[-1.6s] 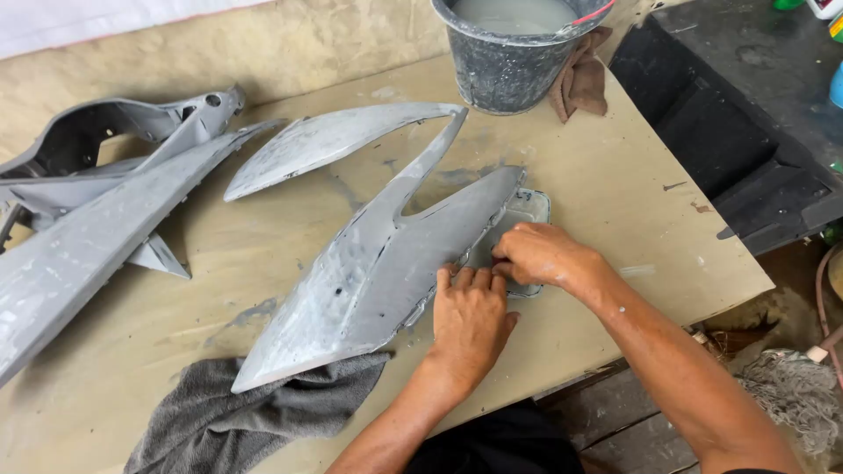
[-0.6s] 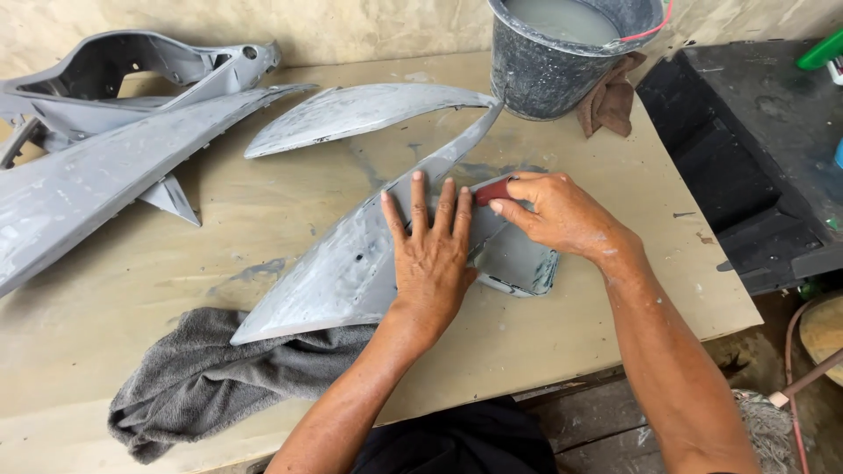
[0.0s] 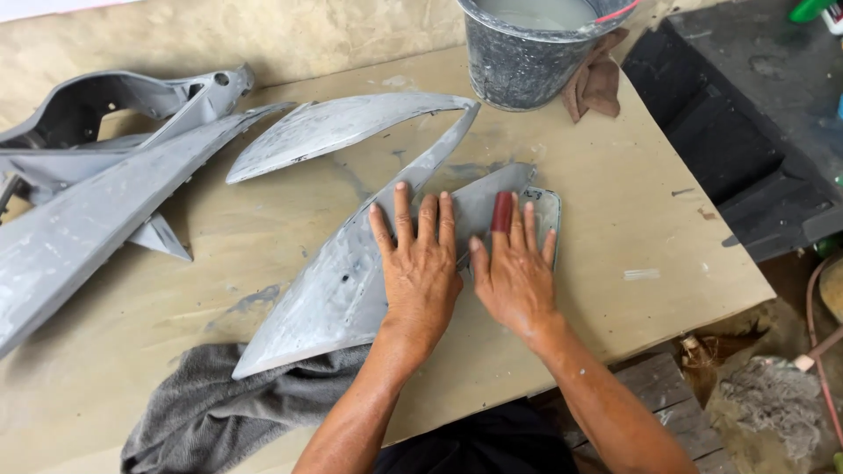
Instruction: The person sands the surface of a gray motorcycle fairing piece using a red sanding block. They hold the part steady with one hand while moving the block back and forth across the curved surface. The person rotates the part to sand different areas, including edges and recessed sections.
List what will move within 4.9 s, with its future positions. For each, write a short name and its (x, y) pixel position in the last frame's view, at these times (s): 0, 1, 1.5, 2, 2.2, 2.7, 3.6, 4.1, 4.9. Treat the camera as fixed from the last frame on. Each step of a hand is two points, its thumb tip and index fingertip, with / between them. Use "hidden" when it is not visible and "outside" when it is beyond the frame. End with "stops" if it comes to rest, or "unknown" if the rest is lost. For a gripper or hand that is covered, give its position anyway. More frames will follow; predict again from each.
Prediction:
red sanding block: (502, 212) (499, 205) (497, 213) (441, 261) (458, 239) (441, 237) (425, 255) (431, 229) (427, 247)
left hand: (451, 258)/(442, 196) (444, 277)/(441, 201) (436, 319)/(405, 216) (414, 319)/(385, 227) (412, 322)/(385, 227) (419, 321)/(386, 231) (422, 319)/(388, 233) (418, 325)/(388, 235) (380, 245)/(353, 214)
right hand: (477, 241)/(498, 209) (479, 229)/(494, 201) (487, 232)/(495, 235) (439, 287)/(439, 267) (444, 273)/(454, 228) (436, 263)/(439, 259) (424, 277)/(421, 251) (427, 252)/(426, 225) (415, 275)/(416, 243)

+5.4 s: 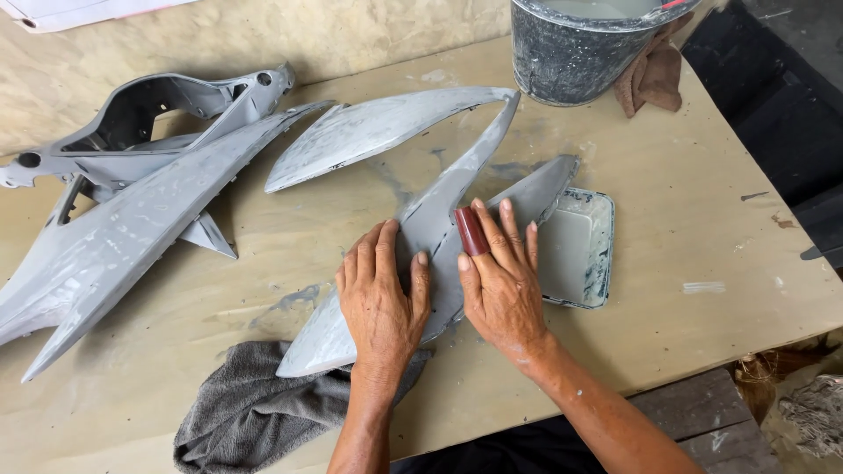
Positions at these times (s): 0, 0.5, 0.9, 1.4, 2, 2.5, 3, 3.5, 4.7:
red sanding block: (472, 232) (462, 251) (471, 229) (491, 218) (480, 227) (471, 235) (466, 241) (457, 256) (494, 219)
right hand: (463, 257)/(463, 224) (450, 280)/(451, 244) (463, 248)/(461, 231) (482, 234)/(479, 222) (474, 242)/(469, 234) (463, 252)/(462, 241) (462, 255)/(461, 241) (452, 273)/(452, 263) (487, 234)/(483, 218)

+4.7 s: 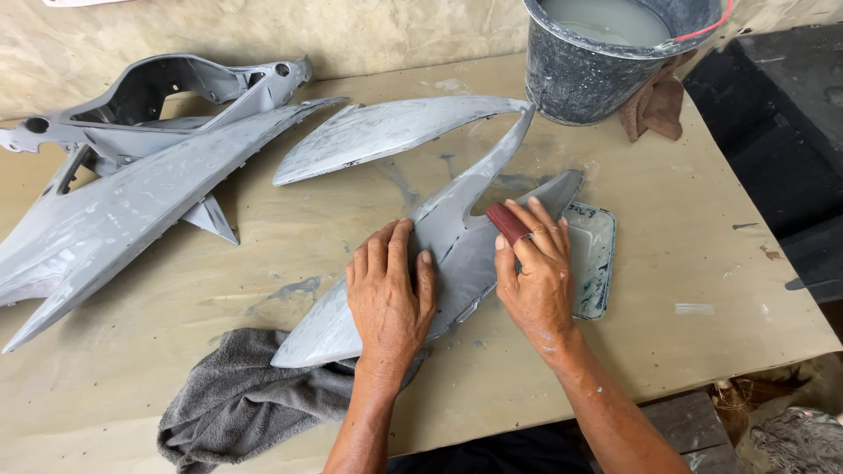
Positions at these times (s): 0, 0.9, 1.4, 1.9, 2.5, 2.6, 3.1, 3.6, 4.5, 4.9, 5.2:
gray forked fairing piece: (445, 224) (444, 220) (447, 220) (448, 223) (443, 221) (444, 221) (445, 219) (439, 220) (432, 218) (426, 212) (414, 208)
red sanding block: (507, 224) (508, 217) (508, 215) (481, 261) (468, 273) (492, 250) (474, 265) (484, 256) (498, 195) (468, 190) (453, 187)
left hand: (424, 252)/(411, 221) (431, 253)/(431, 210) (470, 244)/(486, 217) (434, 254)/(413, 213) (423, 253)/(409, 214) (425, 251)/(410, 213) (447, 299)/(438, 257) (438, 363)/(438, 344) (417, 324)/(421, 308) (424, 329)/(454, 318) (401, 324)/(428, 310)
right hand: (499, 239)/(496, 222) (497, 233)/(493, 216) (498, 237)/(496, 213) (468, 285)/(469, 263) (451, 308)/(465, 260) (463, 288)/(488, 237) (456, 303)/(471, 249) (460, 295)/(481, 242) (485, 224)/(491, 199) (460, 238)/(472, 208) (436, 237)/(447, 204)

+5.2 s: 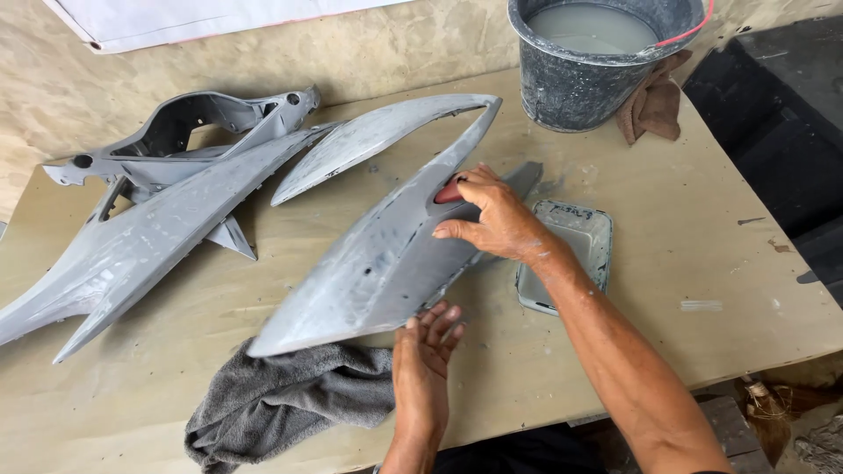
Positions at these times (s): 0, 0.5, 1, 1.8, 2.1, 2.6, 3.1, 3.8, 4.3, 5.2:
gray forked fairing piece: (415, 213) (376, 255) (373, 263) (385, 259) (395, 266) (417, 279) (424, 278) (422, 235) (413, 246) (404, 245)
red sanding block: (449, 192) (411, 248) (430, 249) (504, 256) (543, 239) (537, 208) (561, 222) (546, 230) (512, 254) (489, 275)
left hand: (407, 322)/(433, 310) (358, 342)/(372, 339) (399, 309)/(390, 282) (424, 248)/(427, 209) (466, 253)/(442, 229) (481, 306)/(472, 266) (470, 289)/(478, 269) (402, 226)/(417, 195) (403, 268)/(409, 216) (450, 228)/(404, 209)
right hand: (436, 239)/(445, 208) (407, 283)/(409, 259) (430, 263)/(425, 255) (507, 277)/(516, 283) (534, 258)/(548, 260) (523, 229)/(534, 234) (534, 256)/(550, 220) (516, 260)/(537, 220) (480, 297)/(505, 246) (463, 318)/(477, 266)

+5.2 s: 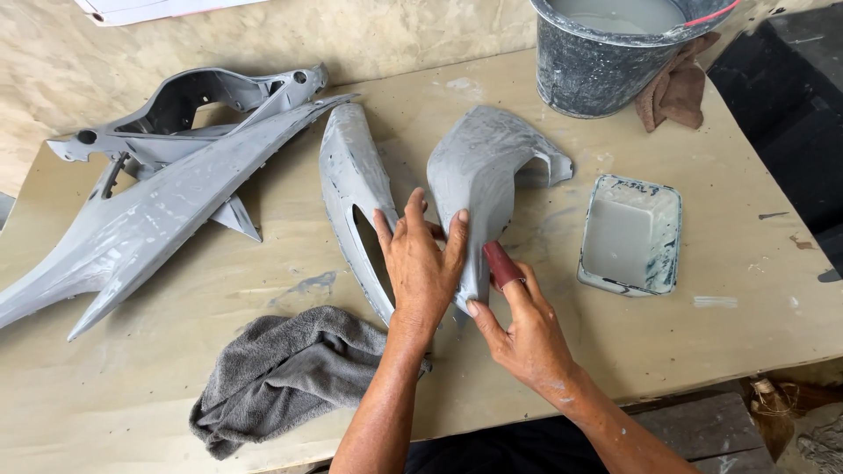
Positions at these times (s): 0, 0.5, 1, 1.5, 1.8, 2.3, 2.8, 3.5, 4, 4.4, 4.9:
red sanding block: (502, 263) (506, 263) (494, 255) (486, 273) (485, 284) (485, 273) (483, 294) (490, 297) (491, 271) (572, 230) (609, 227)
left hand: (463, 214)/(416, 194) (449, 219)/(433, 195) (447, 222)/(437, 196) (449, 224)/(435, 196) (450, 224)/(437, 195) (450, 225)/(438, 196) (451, 226)/(440, 194) (452, 224)/(441, 194) (453, 226)/(442, 196) (469, 232)/(459, 200) (616, 289)/(623, 246)
right hand: (474, 308)/(490, 254) (484, 294)/(493, 257) (484, 277)/(481, 248) (482, 283)/(478, 271) (482, 292)/(478, 283) (479, 282)/(475, 273) (481, 304)/(471, 294) (487, 306)/(477, 297) (485, 277)/(479, 269) (567, 237)/(554, 235) (612, 239)/(619, 249)

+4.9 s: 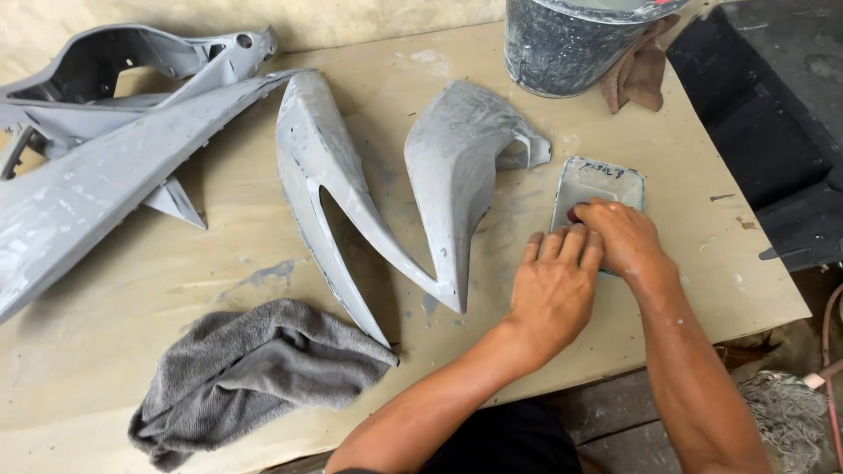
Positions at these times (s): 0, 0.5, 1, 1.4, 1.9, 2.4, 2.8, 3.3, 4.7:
red sanding block: (576, 213) (566, 214) (552, 215) (477, 270) (475, 262) (466, 290) (463, 305) (464, 263) (463, 275)
small rectangular water tray: (599, 213) (578, 223) (574, 230) stops
left hand: (584, 276)/(592, 233) (555, 274)/(546, 255) (550, 270)/(551, 246) (430, 204)/(410, 170) (435, 210)/(418, 178) (424, 213)/(417, 182) stops
right hand: (578, 226)/(584, 235) (561, 253)/(541, 250) (549, 240)/(540, 229) (467, 285)/(467, 273) (465, 275)/(464, 261) (457, 302)/(454, 293) (456, 318)/(451, 309) (455, 274)/(453, 261) (453, 286)/(452, 274)

